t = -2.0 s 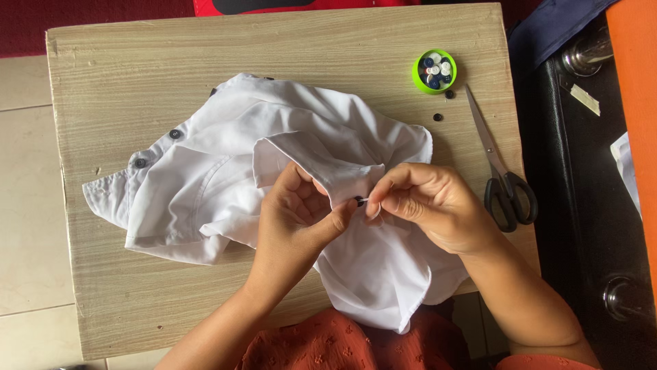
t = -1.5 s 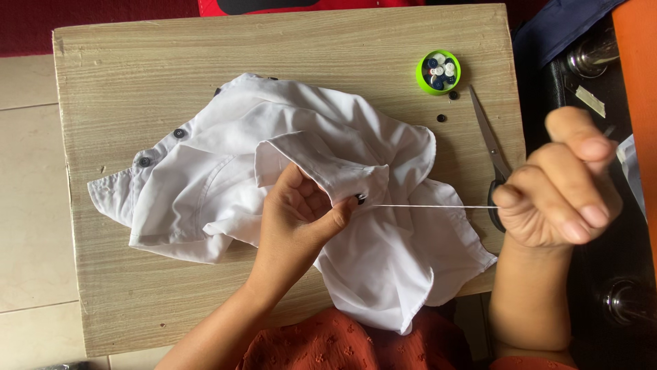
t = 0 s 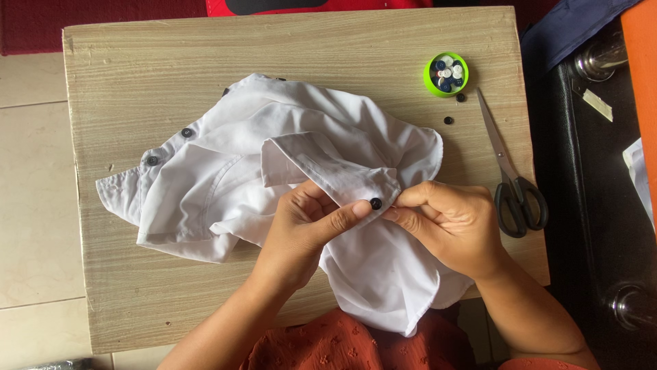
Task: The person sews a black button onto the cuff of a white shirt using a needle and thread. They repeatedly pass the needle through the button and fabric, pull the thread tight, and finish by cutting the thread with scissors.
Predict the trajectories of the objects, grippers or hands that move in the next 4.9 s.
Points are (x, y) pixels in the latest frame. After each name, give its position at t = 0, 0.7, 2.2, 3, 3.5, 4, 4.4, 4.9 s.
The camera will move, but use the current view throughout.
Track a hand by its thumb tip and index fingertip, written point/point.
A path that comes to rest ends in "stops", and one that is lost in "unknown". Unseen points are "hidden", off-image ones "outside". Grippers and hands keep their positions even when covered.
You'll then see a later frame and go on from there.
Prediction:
left hand: (361, 210)/(367, 190) (359, 213)/(360, 188) (359, 211)/(355, 180) (357, 212)/(355, 181) (357, 213)/(357, 184) (357, 210)/(354, 181) stops
right hand: (388, 211)/(393, 207) (387, 227)/(392, 220) (388, 216)/(388, 208) (389, 214)/(389, 204) (388, 209)/(390, 202) stops

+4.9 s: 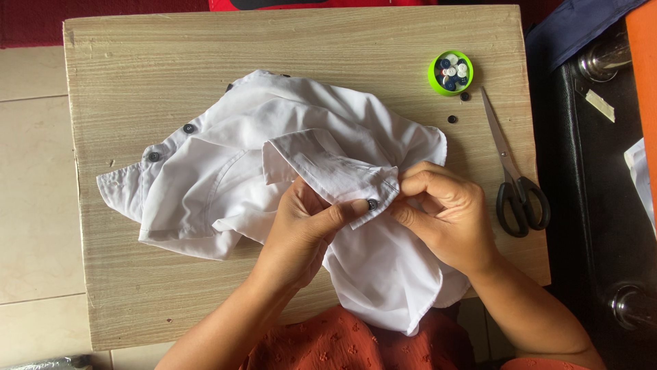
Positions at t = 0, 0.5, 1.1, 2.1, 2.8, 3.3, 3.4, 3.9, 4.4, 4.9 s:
left hand: (356, 208)/(356, 178) (358, 208)/(355, 179) (352, 204)/(360, 179) (357, 207)/(360, 180) (355, 207)/(359, 178) (359, 207)/(358, 177) (360, 209)/(358, 177) (359, 212)/(354, 177) (366, 215)/(363, 185) (360, 211)/(335, 161)
right hand: (389, 207)/(391, 202) (389, 207)/(391, 200) (388, 215)/(388, 206) (390, 207)/(393, 201) (392, 202)/(400, 195) (390, 202)/(395, 193) (387, 205)/(392, 197) (389, 208)/(385, 197) (383, 215)/(383, 202) (408, 224)/(412, 219)

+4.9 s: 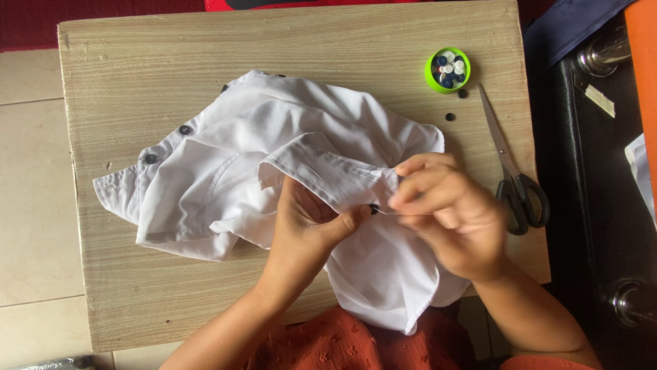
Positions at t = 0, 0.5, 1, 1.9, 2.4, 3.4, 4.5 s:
black button: (374, 209) (362, 202) (369, 205) (368, 199) (371, 201) (378, 204) (355, 190)
needle with white thread: (388, 214) (504, 219) (376, 205) (384, 211) (389, 215) (387, 215) hidden
left hand: (359, 210)/(333, 159) (348, 206)/(321, 155) (355, 210)/(324, 154) (355, 204)/(335, 157) (362, 208)/(325, 153) (372, 216)/(336, 178) (339, 190)/(315, 150)
right hand: (407, 223)/(411, 217) (633, 153)/(609, 163) (380, 210)/(384, 193) (465, 173)/(438, 137) (401, 227)/(419, 233) (396, 226)/(418, 235) (468, 199)/(449, 196)

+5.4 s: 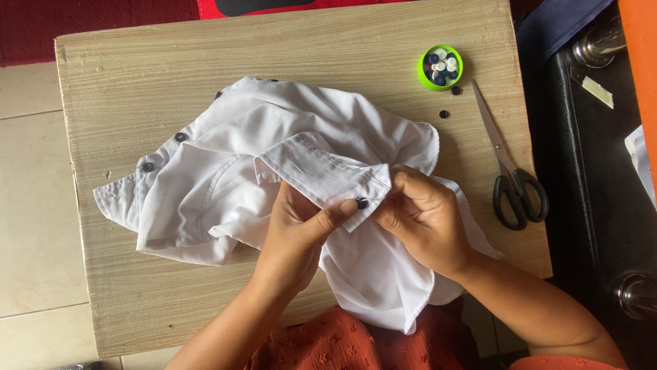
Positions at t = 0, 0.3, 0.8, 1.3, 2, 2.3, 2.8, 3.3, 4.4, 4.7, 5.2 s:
black button: (361, 203) (340, 195) (347, 199) (347, 195) (351, 196) (352, 198) (354, 202) (362, 205) (352, 202) stops
needle with white thread: hidden hidden (525, 148) (516, 193) hidden hidden hidden hidden hidden hidden hidden
left hand: (346, 209)/(327, 165) (326, 196)/(322, 161) (330, 199)/(315, 157) (332, 195)/(313, 157) (336, 201)/(315, 154) (339, 201)/(319, 158) (340, 203)/(322, 162) (347, 208)/(325, 166) (339, 201)/(328, 171) (339, 204)/(331, 175) (337, 201)/(337, 179)
right hand: (375, 208)/(367, 193) (374, 212)/(374, 207) (543, 132)/(532, 140) (640, 158)/(629, 146) (379, 211)/(372, 200) (376, 208)/(371, 200) (373, 208)/(374, 204) (373, 207)/(369, 199) (370, 206)/(361, 191) (370, 202)/(366, 192) (361, 208)/(353, 196)

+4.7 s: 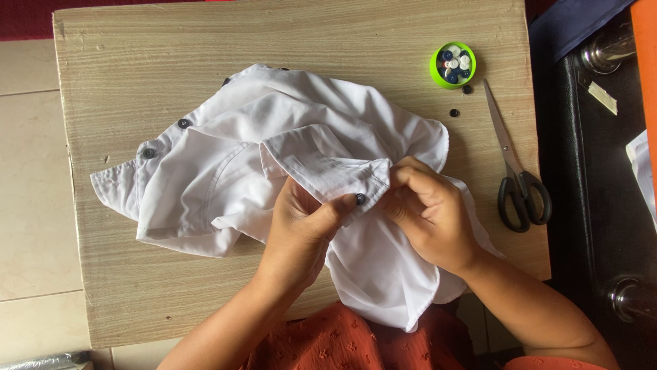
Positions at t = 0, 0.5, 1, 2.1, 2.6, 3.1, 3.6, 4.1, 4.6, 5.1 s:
black button: (360, 199) (360, 197) (354, 186) (375, 199) (362, 186) (365, 190) (365, 190) (376, 202) (375, 201) (372, 205)
needle with white thread: hidden hidden hidden (398, 197) (384, 195) hidden hidden hidden hidden hidden
left hand: (350, 199)/(342, 169) (348, 196)/(347, 173) (337, 185)/(342, 169) (363, 201)/(369, 178) (347, 188)/(357, 174) (350, 189)/(360, 176) (349, 192)/(356, 171) (363, 207)/(348, 170) (367, 213)/(349, 168) (358, 213)/(342, 168)
right hand: (380, 198)/(377, 188) (371, 204)/(364, 192) (450, 188)/(445, 186) (406, 197)/(410, 187) (391, 199)/(395, 192) (389, 196)/(394, 189) (383, 196)/(389, 190) (384, 202)/(379, 187) (385, 201)/(384, 187) (386, 198)/(386, 188)

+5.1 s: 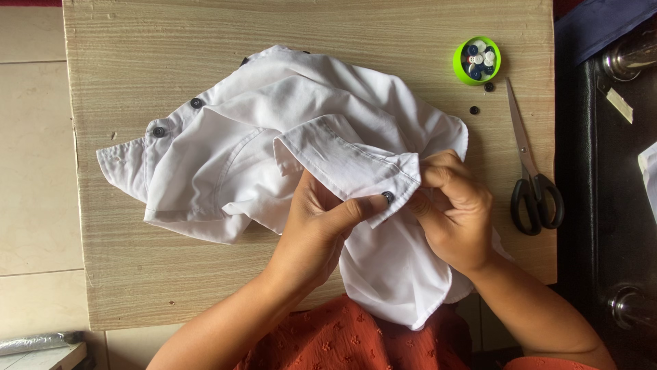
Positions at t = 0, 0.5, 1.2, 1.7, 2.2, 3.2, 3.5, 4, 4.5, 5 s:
black button: (388, 197) (385, 195) (390, 190) (383, 186) hidden hidden hidden (399, 199) (405, 214) (397, 211)
needle with white thread: hidden hidden hidden hidden (410, 211) (397, 197) (396, 197) hidden hidden hidden
left hand: (375, 205)/(358, 157) (370, 203)/(356, 157) (369, 204)/(371, 176) (369, 201)/(368, 184) (366, 185)/(369, 189) (378, 198)/(370, 188) (377, 196)/(370, 189) (386, 220)/(384, 191) (381, 226)/(390, 211) (379, 235)/(389, 210)
right hand: (401, 191)/(402, 181) (399, 196)/(396, 184) (405, 199)/(403, 184) (406, 202)/(403, 194) (423, 218)/(443, 222) (409, 209)/(426, 212) (408, 210)/(425, 216) (404, 209)/(415, 205) (403, 219)/(408, 206) (402, 217)/(406, 208)

